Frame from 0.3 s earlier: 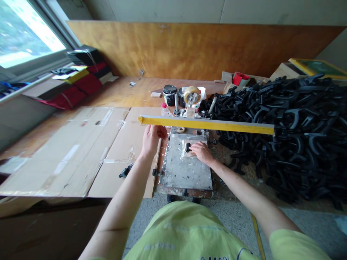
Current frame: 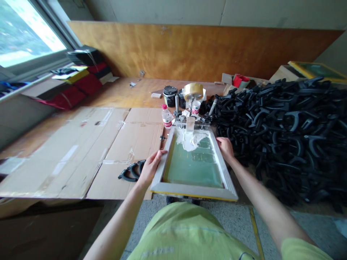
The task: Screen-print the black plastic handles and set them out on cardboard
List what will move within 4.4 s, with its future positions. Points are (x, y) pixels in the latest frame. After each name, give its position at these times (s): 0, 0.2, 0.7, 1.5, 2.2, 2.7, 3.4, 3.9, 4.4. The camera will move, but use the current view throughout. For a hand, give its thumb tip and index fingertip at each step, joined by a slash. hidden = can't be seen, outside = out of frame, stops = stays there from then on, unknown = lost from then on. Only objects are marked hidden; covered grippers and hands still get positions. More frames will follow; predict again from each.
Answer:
hinged screen-printing frame: (192, 160) (190, 162) (191, 162) (197, 140) (198, 126) (198, 126) (191, 162) stops
small wooden squeegee: (190, 124) (190, 129) (192, 145) (192, 116) (192, 116) (192, 116) (192, 116) (191, 149) (192, 148)
black plastic handle: hidden hidden hidden hidden (225, 166) (195, 150) hidden hidden hidden
left hand: (162, 153)/(167, 152) (168, 163)/(166, 156) (167, 163)/(167, 158) (154, 131)/(164, 130) (126, 179)/(134, 181) (135, 157)/(135, 166) (166, 160)/(166, 154) (168, 162)/(167, 158) (168, 162)/(167, 157)
right hand: (216, 139)/(212, 138) (194, 132)/(193, 124) (194, 148)/(192, 150) (218, 126)/(216, 125) (228, 165)/(219, 163) (200, 152)/(195, 149) (203, 131)/(203, 120) (195, 149)/(193, 151) (192, 151)/(188, 151)

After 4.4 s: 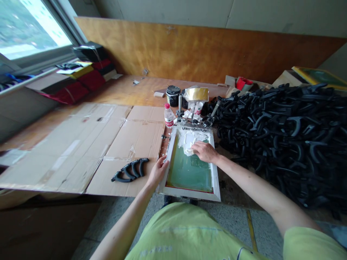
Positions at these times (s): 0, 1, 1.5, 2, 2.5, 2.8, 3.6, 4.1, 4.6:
hinged screen-printing frame: (191, 163) (211, 124) stops
small wooden squeegee: (194, 149) (198, 116) stops
black plastic handle: (142, 165) (142, 165) (142, 165) (142, 165) (142, 165) (141, 161) (132, 116) (136, 107) (136, 107)
black plastic handle: (134, 168) (134, 168) (134, 168) (134, 168) (134, 168) (133, 164) (123, 114) (129, 105) (128, 106)
black plastic handle: (126, 172) (126, 172) (126, 172) (126, 172) (126, 172) (121, 168) (112, 111) (121, 103) (120, 105)
black plastic handle: (119, 178) (119, 178) (119, 178) (119, 178) (119, 178) (113, 173) (106, 112) (116, 103) (115, 104)
black plastic handle: hidden (176, 165) (138, 176) (111, 184) (108, 184) (96, 183) (96, 113) (109, 105) (108, 103)
black plastic handle: hidden hidden (236, 156) (196, 150) (194, 149) (194, 149) (194, 149) hidden hidden
left hand: (169, 161)/(168, 156) (171, 164)/(176, 169) unknown
right hand: (193, 151)/(189, 151) (189, 165)/(185, 164) (233, 157)/(238, 160) (201, 152)/(198, 149) (156, 168)/(151, 169) (131, 183)/(127, 175) (122, 121)/(123, 123) (126, 112)/(127, 111) (129, 114)/(134, 110)

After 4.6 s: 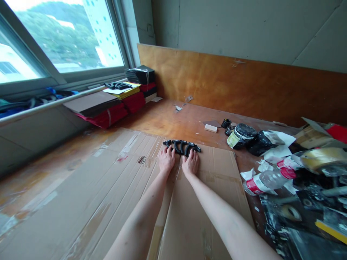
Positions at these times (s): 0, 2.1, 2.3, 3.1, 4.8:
hinged screen-printing frame: (333, 230) hidden hidden outside hidden
black plastic handle: (196, 148) (239, 172) stops
black plastic handle: (190, 147) (241, 176) stops
black plastic handle: (183, 147) (242, 179) stops
black plastic handle: (177, 145) (238, 181) stops
black plastic handle: (169, 144) (233, 182) stops
right hand: (185, 157)/(191, 151) outside unknown

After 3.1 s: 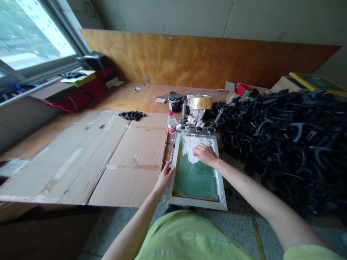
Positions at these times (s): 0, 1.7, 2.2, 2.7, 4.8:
hinged screen-printing frame: (197, 170) (214, 140) (214, 140) (205, 164) (220, 137)
small wooden squeegee: (195, 152) (204, 128) stops
black plastic handle: hidden (229, 151) (203, 156) hidden (144, 174)
right hand: (198, 152)/(197, 154) (225, 151)/(222, 150) (208, 158)/(204, 155) (217, 148)/(218, 145) unknown

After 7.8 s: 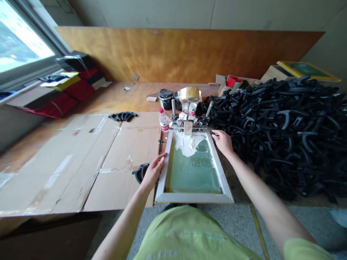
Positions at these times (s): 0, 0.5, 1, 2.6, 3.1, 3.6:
hinged screen-printing frame: (191, 163) (192, 163) (192, 164) (195, 133) (199, 129) (194, 160)
small wooden squeegee: (188, 129) (188, 143) (189, 153) (191, 123) stops
black plastic handle: hidden hidden hidden (227, 144) (192, 151) hidden
right hand: (212, 135)/(210, 131) (190, 145)/(189, 146) (193, 153)/(189, 153) (226, 147)/(225, 145) (196, 154)/(196, 151) (217, 137)/(214, 133)

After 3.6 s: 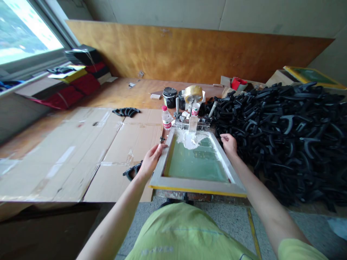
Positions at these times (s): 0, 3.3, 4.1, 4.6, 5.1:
hinged screen-printing frame: (194, 160) hidden (191, 163) (192, 162) (211, 129)
small wooden squeegee: (193, 123) (193, 123) (190, 152) (189, 135) (190, 117)

